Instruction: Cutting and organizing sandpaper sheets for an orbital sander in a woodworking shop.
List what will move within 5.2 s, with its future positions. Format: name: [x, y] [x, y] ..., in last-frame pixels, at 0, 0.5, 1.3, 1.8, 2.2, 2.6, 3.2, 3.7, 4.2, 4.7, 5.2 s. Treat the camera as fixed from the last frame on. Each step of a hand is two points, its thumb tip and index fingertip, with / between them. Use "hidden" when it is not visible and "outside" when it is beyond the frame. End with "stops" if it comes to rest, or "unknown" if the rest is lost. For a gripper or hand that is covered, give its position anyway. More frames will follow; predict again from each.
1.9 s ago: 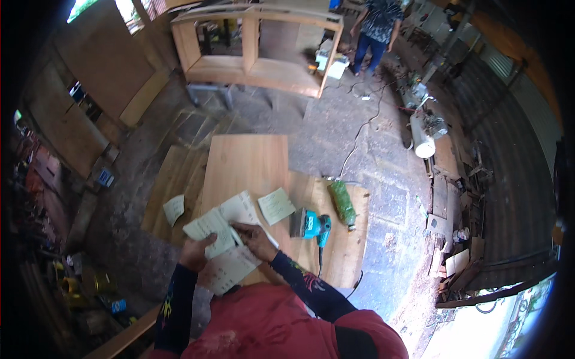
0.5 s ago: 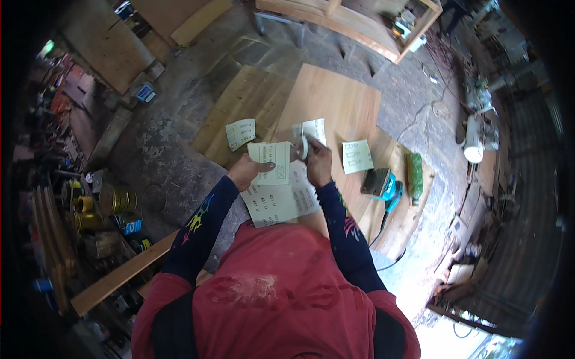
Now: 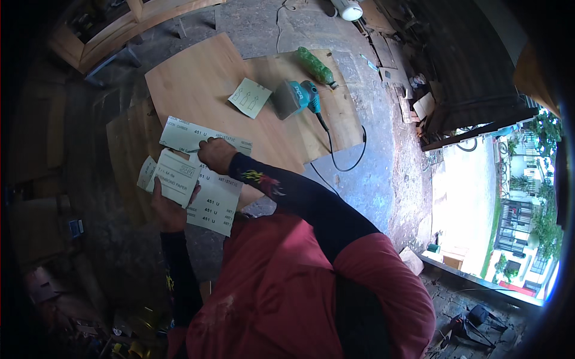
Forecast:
green plastic bottle: [316, 67] [316, 67] [303, 63] [323, 84] [323, 90] [331, 82] stops
sandpaper square printed Resinbond Paper: [177, 178] [240, 164] [288, 135] [259, 174] hidden hidden hidden [263, 179] [262, 180] [267, 144] [280, 147]
sandpaper square printed Silicon Carbide: hidden hidden hidden hidden [256, 167] [258, 169] [247, 177] [249, 184] [251, 193] [243, 180] [222, 167]
left hand: [156, 180]/[176, 169] [209, 175]/[243, 155] [259, 160]/[282, 126] [250, 192]/[247, 166] [269, 180]/[247, 167] [271, 184]/[252, 171] [257, 183]/[242, 173] [254, 204]/[249, 182] [248, 202]/[248, 175] [233, 198]/[229, 173] [225, 178]/[218, 160]
right hand: [211, 160]/[209, 156] [323, 106]/[335, 90] [307, 77]/[304, 48] [338, 74]/[295, 62] [331, 83]/[295, 64] [296, 122]/[268, 99] [275, 179]/[256, 146] [288, 198]/[251, 145] [288, 201]/[250, 145] [280, 167]/[257, 104] [250, 171]/[222, 154]

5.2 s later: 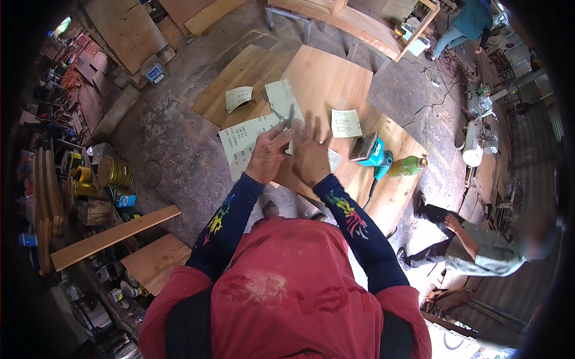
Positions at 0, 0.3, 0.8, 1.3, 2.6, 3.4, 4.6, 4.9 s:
sandpaper square printed Resinbond Paper: [333, 160] [333, 160] [333, 160] [333, 160] [333, 160] [309, 123] [270, 105] [270, 105]
sandpaper square printed Silicon Carbide: [289, 126] [276, 129] [271, 137] [260, 140] [244, 150] [249, 149] [259, 174] [250, 170]
left hand: [283, 131]/[291, 122] [280, 133]/[285, 122] [270, 141]/[270, 124] [259, 151]/[260, 133] [235, 146]/[237, 138] [231, 147]/[239, 139] [239, 176]/[247, 164] [231, 177]/[240, 164]
right hand: [299, 157]/[297, 127] [293, 148]/[293, 124] [300, 135]/[301, 112] [298, 152]/[292, 126] [365, 140]/[387, 128] [322, 139]/[333, 130] [362, 167]/[380, 131] [360, 162]/[376, 124]

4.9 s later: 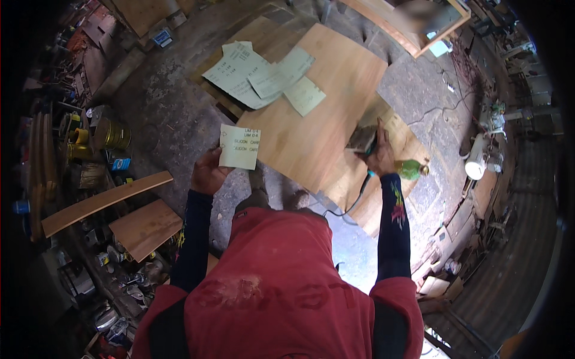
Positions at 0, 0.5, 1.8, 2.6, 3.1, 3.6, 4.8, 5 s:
green plastic bottle: [411, 169] [411, 169] [361, 106] [164, 91] [159, 62] [210, 29] outside outside
teal orbital sander: [364, 141] [312, 125] stops
sandpaper square printed Silicon Carbide: [239, 147] [248, 138] [231, 115] [143, 108] [147, 85] hidden outside outside
left hand: [218, 153]/[230, 140] [226, 142]/[233, 130] [216, 129]/[223, 112] [134, 112]/[141, 98] [140, 95]/[143, 87] [135, 39]/[135, 35] outside outside
right hand: [358, 154]/[381, 118] [308, 141]/[303, 95] [379, 113]/[373, 101] [172, 84]/[174, 84] [169, 56]/[167, 59] [216, 24]/[216, 27] outside outside

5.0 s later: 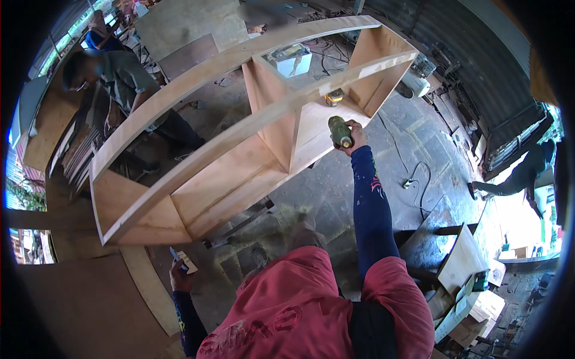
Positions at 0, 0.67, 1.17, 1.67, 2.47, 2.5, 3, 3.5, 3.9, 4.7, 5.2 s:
green plastic bottle: [340, 132] [325, 134] [308, 206] [299, 234] outside outside outside outside [482, 342] [501, 309] [502, 314]
sandpaper square printed Silicon Carbide: [185, 262] [230, 272] [230, 223] [246, 217] outside outside outside outside [466, 345] [479, 324] [487, 325]
left hand: [180, 261]/[182, 257] [217, 270]/[226, 262] [222, 228]/[225, 218] [233, 227]/[251, 210] [375, 356]/outside outside outside [459, 355]/outside [470, 338]/[470, 341] [479, 322]/[484, 316] [484, 331]/[487, 322]
right hand: [349, 121]/[342, 121] [331, 127]/[323, 129] [312, 199]/[306, 202] [311, 242]/[304, 232] outside outside outside outside [477, 344]/[482, 341] [498, 315]/[503, 305] [494, 321]/[503, 312]

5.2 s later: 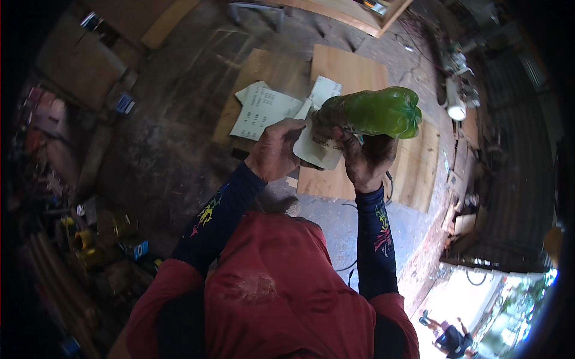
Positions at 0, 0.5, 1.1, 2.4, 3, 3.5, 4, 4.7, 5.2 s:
green plastic bottle: [368, 113] [346, 109] [327, 107] [326, 105] [314, 116] [325, 99] [411, 133] [411, 138] [411, 138]
sandpaper square printed Silicon Carbide: [317, 146] [289, 151] [275, 100] [275, 137] [252, 156] [267, 135] [278, 133] [241, 123] [146, 125]
pale green sandpaper square with arrow markings: [346, 124] [346, 124] [346, 124] [346, 124] [346, 124] [346, 124] [346, 124] [349, 120] [330, 57]
left hand: [298, 120]/[321, 120] [267, 130]/[283, 122] [257, 120]/[268, 92] [253, 116]/[270, 110] [236, 139]/[253, 136] [249, 121]/[266, 121] [267, 149]/[268, 126] [224, 140]/[230, 122] [132, 138]/[139, 125]
right hand: [339, 136]/[375, 111] [311, 139]/[350, 106] [298, 137]/[334, 101] [305, 126]/[330, 102] [290, 134]/[316, 113] [301, 118]/[324, 96] [413, 130]/[421, 132] [364, 114]/[364, 114] [343, 76]/[342, 79]

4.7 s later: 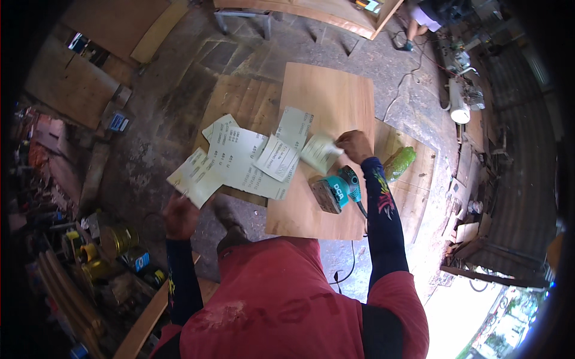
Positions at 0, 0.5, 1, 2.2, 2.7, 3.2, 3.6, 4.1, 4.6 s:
sandpaper square printed Silicon Carbide: [197, 178] [124, 170] [122, 169] [132, 48] [124, 62] [179, 33] [154, 134] [175, 223] [247, 224]
pale green sandpaper square with arrow markings: [321, 153] [277, 89] outside outside outside outside hidden hidden hidden
left hand: [180, 200]/[188, 175] [113, 183]/[118, 170] [122, 174]/[121, 169] [122, 41]/[125, 38] [122, 59]/[126, 55] [173, 31]/[181, 30] [153, 114]/[160, 123] [174, 197]/[182, 215] [257, 199]/[259, 235]
right hand: [339, 144]/[340, 142] [302, 113]/[303, 115] outside outside [230, 63]/[234, 67] [178, 98]/[182, 103] [152, 145]/[160, 144] [176, 248]/[183, 241] [269, 232]/[269, 232]

